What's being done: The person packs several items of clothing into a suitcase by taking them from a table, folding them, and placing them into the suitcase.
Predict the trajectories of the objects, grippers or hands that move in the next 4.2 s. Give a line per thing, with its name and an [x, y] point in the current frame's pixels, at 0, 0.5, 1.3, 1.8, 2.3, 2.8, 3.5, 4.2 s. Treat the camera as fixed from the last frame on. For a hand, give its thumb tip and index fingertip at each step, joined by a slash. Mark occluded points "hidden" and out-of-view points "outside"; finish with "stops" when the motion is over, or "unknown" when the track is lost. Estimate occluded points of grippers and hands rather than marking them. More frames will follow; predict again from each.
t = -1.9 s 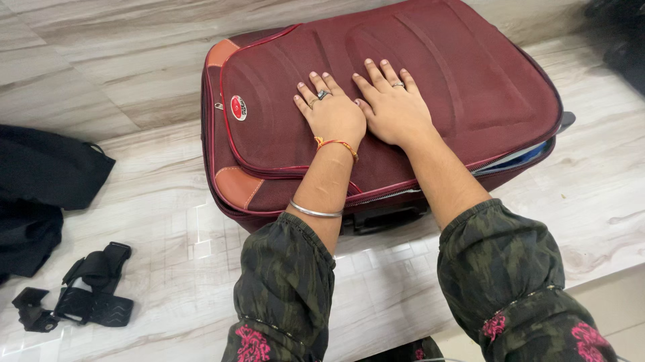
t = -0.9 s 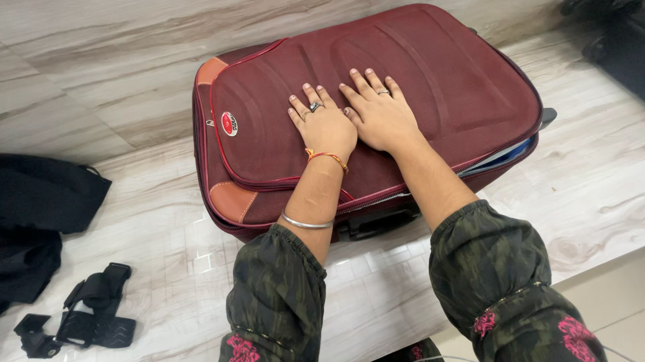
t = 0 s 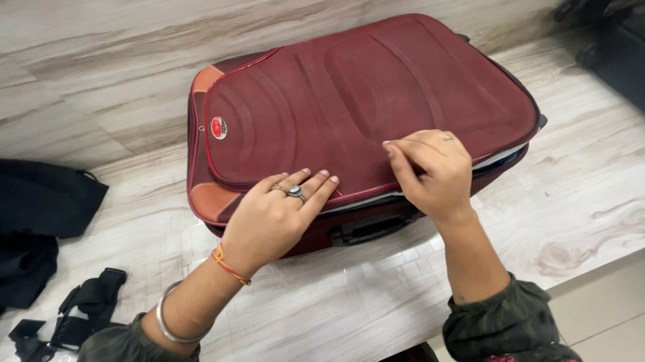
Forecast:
maroon suitcase: [361, 131] [402, 136] [403, 152] [433, 148] [453, 140] [466, 127] [474, 121] [474, 121]
grey T-shirt: hidden [491, 107] [491, 107] [491, 107] [491, 107] [546, 95] [516, 80] [390, 103]
left hand: [313, 204]/[332, 176] [261, 53]/[262, 14] [302, 49]/outside [322, 52]/[314, 12] [332, 51]/outside [319, 67]/[305, 33] [369, 123]/[369, 86] [355, 93]/[395, 91]
right hand: [390, 147]/[393, 145] [411, 224]/[427, 195] [460, 218]/[498, 201] [470, 209]/[497, 194] [502, 109]/[563, 79] [514, 94]/[535, 94] [519, 69]/[540, 52] [385, 127]/[399, 116]

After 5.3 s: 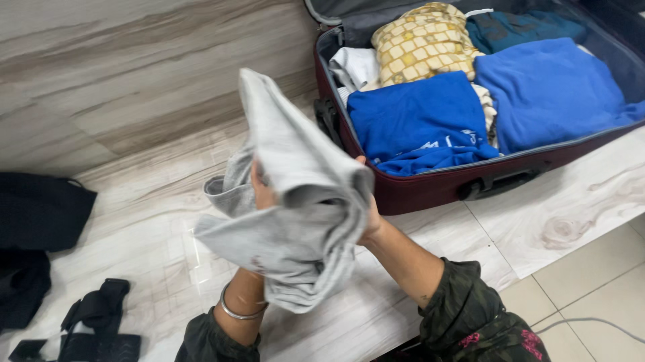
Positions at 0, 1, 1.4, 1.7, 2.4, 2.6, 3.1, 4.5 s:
grey T-shirt: [292, 201] [287, 215] [271, 215] [233, 222] stops
black garment: [35, 233] [35, 233] [35, 233] outside outside outside outside outside
black strap harness: [91, 327] [91, 327] [91, 327] [91, 327] [91, 327] [91, 327] [35, 317] outside
left hand: [319, 222]/[340, 195] [276, 211]/[285, 188] [202, 191]/[190, 167] [76, 239]/[43, 211] outside outside [135, 328]/[109, 293] [168, 215]/[170, 208]
right hand: [350, 163]/[300, 169] [331, 197]/[336, 177] [261, 245]/[260, 212] [231, 252]/[232, 215] [220, 248]/[215, 212] [204, 255]/[201, 219] [193, 251]/[193, 216] [218, 241]/[229, 214]

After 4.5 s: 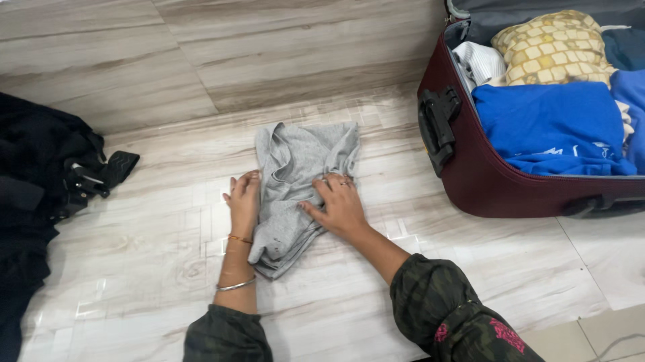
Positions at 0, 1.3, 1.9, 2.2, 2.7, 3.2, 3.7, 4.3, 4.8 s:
grey T-shirt: [300, 191] [361, 197] [360, 198] [361, 197] [354, 196] [330, 187] [341, 247] [320, 179] [316, 185]
left hand: [256, 175]/[255, 169] [338, 203]/[338, 191] [351, 191]/[343, 184] [356, 196]/[344, 185] [293, 176]/[302, 169] [190, 180]/[184, 181] [52, 255]/[80, 250] [316, 184]/[294, 162] [213, 219]/[200, 218]
right hand: [303, 205]/[315, 183] [351, 206]/[358, 191] [360, 198]/[358, 180] [358, 186]/[353, 186] [357, 201]/[366, 178] [447, 171]/[457, 159] [551, 136]/[520, 96] [346, 185]/[356, 157] [400, 180]/[418, 169]

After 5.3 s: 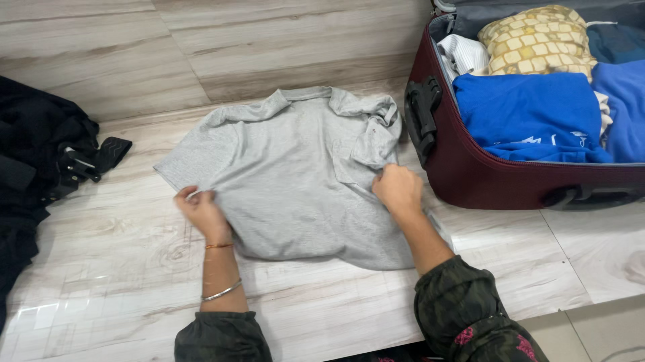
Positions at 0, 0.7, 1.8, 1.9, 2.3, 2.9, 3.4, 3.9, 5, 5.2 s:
grey T-shirt: [302, 179] [295, 201] [327, 200] [340, 211] [394, 174] [428, 172] [293, 222] [271, 209] [115, 271] [118, 251]
left hand: [211, 191]/[193, 185] [302, 175]/[287, 173] [334, 148]/[331, 121] [374, 184]/[387, 157] [316, 162]/[314, 160] [283, 261]/[306, 232] [200, 233]/[171, 223] [367, 170]/[344, 137] [153, 234]/[113, 232] [153, 219]/[120, 214]
right hand: [374, 183]/[384, 173] [344, 187]/[365, 190] [368, 160]/[392, 115] [357, 169]/[370, 132] [499, 123]/[492, 94] [555, 123]/[578, 85] [354, 158]/[379, 106] [381, 147]/[398, 124] [334, 175]/[340, 145] [332, 174]/[339, 149]

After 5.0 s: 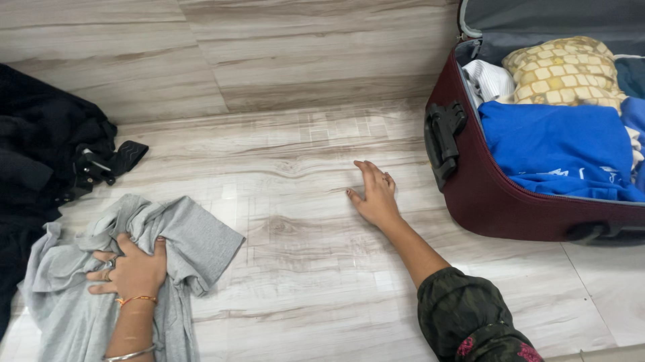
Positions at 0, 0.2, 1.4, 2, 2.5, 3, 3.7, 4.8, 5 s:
grey T-shirt: [126, 277] [129, 256] [143, 247] stops
royal blue T-shirt with white print: [556, 149] [556, 149] [544, 147] [419, 201] [361, 198] [363, 193] [350, 185] [346, 206] [347, 206]
left hand: [162, 239]/[122, 234] [163, 222]/[131, 215] [520, 159]/[496, 118] [378, 175]/[373, 172] [313, 192]/[322, 174] [347, 197]/[324, 161] [318, 183]/[326, 179] [339, 199]/[334, 175] [340, 194]/[323, 184]
right hand: [349, 192]/[358, 162] [348, 190]/[356, 165] [371, 196]/[367, 189] [412, 171]/[391, 166] [375, 189]/[383, 167] [377, 182]/[403, 156] [390, 178]/[393, 169] [387, 181]/[388, 168] [372, 193]/[390, 151]

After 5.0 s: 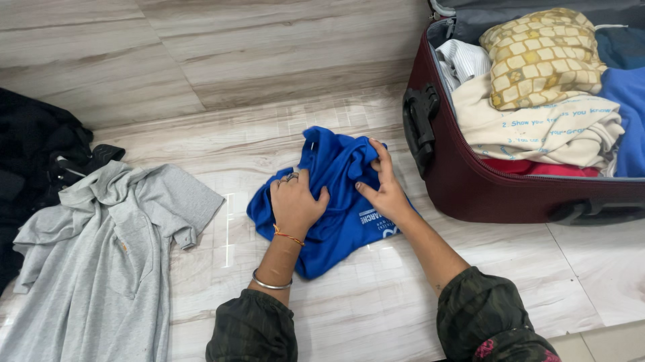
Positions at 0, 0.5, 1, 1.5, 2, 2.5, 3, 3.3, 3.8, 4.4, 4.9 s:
royal blue T-shirt with white print: [331, 199] [343, 222] [291, 171] [338, 187] [367, 193] [365, 197] [363, 198] [365, 198] [345, 190] [338, 183] [323, 213]
left hand: [324, 188]/[307, 178] [297, 173]/[309, 178] [209, 168]/[228, 152] [273, 168]/[278, 157] [344, 194]/[334, 179] [351, 192]/[340, 175] [350, 193]/[333, 164] [355, 190]/[337, 165] [277, 164]/[286, 158] [260, 170]/[252, 168] [157, 177]/[177, 165]
right hand: [356, 184]/[371, 141] [358, 185]/[384, 141] [368, 177]/[363, 147] [350, 218]/[374, 218] [333, 193]/[349, 179] [354, 174]/[347, 169] [357, 171]/[351, 173] [356, 167]/[349, 170] [360, 151]/[351, 151] [371, 154]/[377, 143] [426, 143]/[409, 140]

